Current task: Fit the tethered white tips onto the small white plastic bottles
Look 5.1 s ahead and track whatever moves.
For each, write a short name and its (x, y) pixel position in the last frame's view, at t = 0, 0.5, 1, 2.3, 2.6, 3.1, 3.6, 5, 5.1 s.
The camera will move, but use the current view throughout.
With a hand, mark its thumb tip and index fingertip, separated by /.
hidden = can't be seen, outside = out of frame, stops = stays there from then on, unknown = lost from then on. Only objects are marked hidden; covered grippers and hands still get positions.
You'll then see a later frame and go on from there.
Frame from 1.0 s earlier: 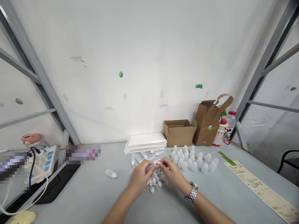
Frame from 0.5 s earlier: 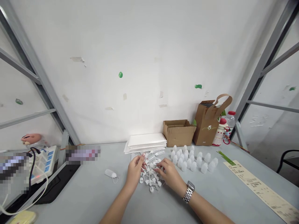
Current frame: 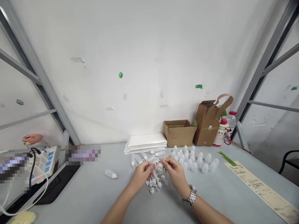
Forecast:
small white plastic bottle: (153, 163) (160, 160) (170, 155) (169, 160) (171, 160) (170, 160) (170, 160) hidden hidden
small white plastic bottle: (109, 174) (109, 174) (109, 174) (112, 175) (117, 170) (124, 163) (151, 168) (154, 162) (153, 163)
white tethered tip: (157, 161) (156, 165) (151, 160) hidden hidden hidden hidden hidden hidden
white tethered tip: (114, 176) (114, 176) (114, 176) (116, 176) (124, 174) (139, 171) (156, 167) (148, 161) (148, 161)
left hand: (156, 164)/(154, 171) (158, 164)/(156, 174) (152, 159)/(151, 167) (106, 170)/(110, 168) (115, 169)/(120, 168) (120, 166)/(123, 158) (155, 173)/(156, 162) (149, 158)/(148, 167) (149, 158)/(149, 168)
right hand: (162, 160)/(162, 167) (168, 157)/(169, 166) (173, 152)/(170, 156) (170, 156)/(169, 158) (171, 156)/(170, 158) (169, 154)/(167, 148) (155, 170)/(154, 165) (161, 159)/(160, 162) (161, 159)/(160, 163)

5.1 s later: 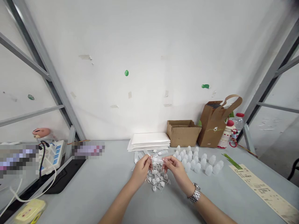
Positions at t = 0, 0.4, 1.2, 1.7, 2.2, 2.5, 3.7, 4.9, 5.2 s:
small white plastic bottle: (157, 161) (156, 160) (159, 157) (160, 164) (160, 164) (160, 164) (159, 167) (163, 165) (160, 163)
white tethered tip: (152, 159) (150, 159) (152, 157) (155, 163) (154, 162) (154, 161) (155, 162) (157, 162) (153, 160)
left hand: (152, 156)/(152, 166) (150, 153)/(151, 164) (150, 157)/(150, 154) (156, 163)/(157, 167) (154, 161)/(156, 166) (154, 161)/(156, 168) (153, 160)/(156, 169) (156, 161)/(156, 169) (155, 157)/(153, 167)
right hand: (164, 158)/(163, 162) (162, 162)/(162, 162) (165, 158)/(166, 166) (163, 161)/(163, 165) (162, 161)/(160, 163) (161, 163)/(160, 164) (160, 169)/(157, 166) (161, 168)/(159, 163) (163, 167)/(158, 160)

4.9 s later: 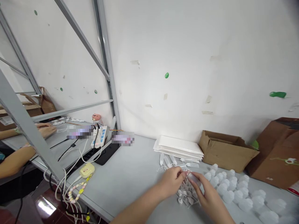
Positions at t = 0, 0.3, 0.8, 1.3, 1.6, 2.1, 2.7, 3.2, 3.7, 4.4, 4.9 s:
small white plastic bottle: (194, 179) (192, 176) (196, 175) (228, 169) (226, 169) (218, 179) (215, 186) (215, 186) hidden hidden hidden
small white plastic bottle: (162, 160) (162, 160) (162, 160) (162, 160) hidden hidden hidden hidden (169, 157) (194, 173) (195, 175)
white tethered tip: (187, 173) (184, 169) (183, 166) (178, 167) hidden hidden hidden hidden hidden hidden hidden
white tethered tip: hidden hidden hidden hidden hidden hidden hidden hidden (174, 157) (185, 171) (186, 172)
left hand: (187, 171)/(185, 181) (187, 167)/(184, 177) (184, 166)/(180, 174) (182, 169)/(180, 174) (177, 163)/(173, 150) (167, 162)/(168, 160) (162, 162)/(168, 158) (164, 161)/(164, 161) (170, 159)/(169, 153) (185, 170)/(185, 178) (188, 171)/(184, 181)
right hand: (191, 181)/(189, 175) (194, 181)/(187, 171) (202, 179)/(193, 171) (224, 168)/(227, 164) (228, 166)/(222, 162) (213, 171)/(212, 173) (216, 182)/(214, 184) (210, 173)/(210, 180) (202, 174)/(199, 175) (202, 171)/(199, 175) (200, 172)/(199, 177)

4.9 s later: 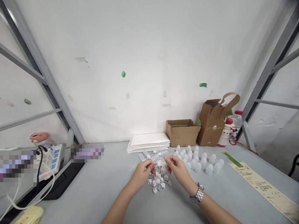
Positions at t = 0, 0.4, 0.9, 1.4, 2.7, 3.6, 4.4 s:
small white plastic bottle: (161, 163) (167, 160) (159, 164) (159, 165) (158, 168) (159, 167) (160, 170)
left hand: (156, 162)/(155, 172) (156, 162)/(154, 171) (156, 162)/(156, 164) (157, 162)/(154, 174) (157, 162)/(154, 174) (153, 159)/(151, 171) (156, 163)/(158, 169)
right hand: (165, 158)/(166, 163) (171, 153)/(171, 157) (162, 162)/(163, 167) (162, 163)/(162, 166) (160, 164)/(157, 165) (163, 169)/(160, 167) (160, 171)/(158, 168)

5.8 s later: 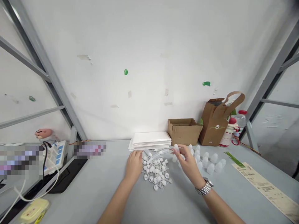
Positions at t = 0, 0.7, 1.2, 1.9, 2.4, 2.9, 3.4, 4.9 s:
small white plastic bottle: (177, 150) (185, 146) (180, 155) (178, 158) (176, 162) (176, 162) hidden hidden
small white plastic bottle: hidden hidden hidden hidden hidden (141, 153) (152, 157) (157, 163)
left hand: (141, 154)/(144, 151) (139, 159)/(144, 154) (137, 159)/(143, 153) (140, 159)/(143, 154) (141, 159)/(143, 155) (143, 154)/(143, 146) (151, 156)/(151, 151) (156, 161)/(155, 158)
right hand: (175, 150)/(175, 147) (183, 144)/(183, 143) (175, 150)/(174, 152) (175, 155)/(176, 157) (177, 159)/(176, 161) (173, 154)/(174, 158) (164, 159)/(164, 166) (161, 166)/(162, 171)

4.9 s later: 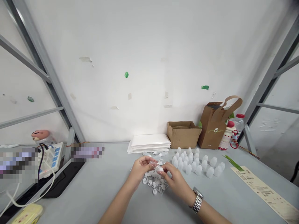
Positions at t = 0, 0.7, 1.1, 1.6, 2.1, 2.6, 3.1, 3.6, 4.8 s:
small white plastic bottle: (156, 167) (157, 166) (157, 165) (157, 166) (163, 169) (164, 162) (160, 166) (161, 167) (181, 151)
white tethered tip: (156, 164) (156, 163) (156, 162) (155, 163) (146, 156) (146, 156) (148, 157) (132, 150) hidden
left hand: (156, 164)/(155, 161) (157, 164)/(155, 161) (157, 163)/(155, 160) (156, 162)/(155, 160) (147, 154)/(146, 155) (148, 155)/(147, 155) (149, 156)/(149, 156) (134, 150)/(134, 149) (144, 160)/(147, 154)
right hand: (160, 169)/(162, 175) (161, 166)/(163, 177) (161, 166)/(163, 175) (161, 167)/(163, 178) (161, 171)/(162, 172) (161, 166)/(162, 157) (161, 170)/(162, 179) (162, 169)/(163, 179) (184, 147)/(183, 149)

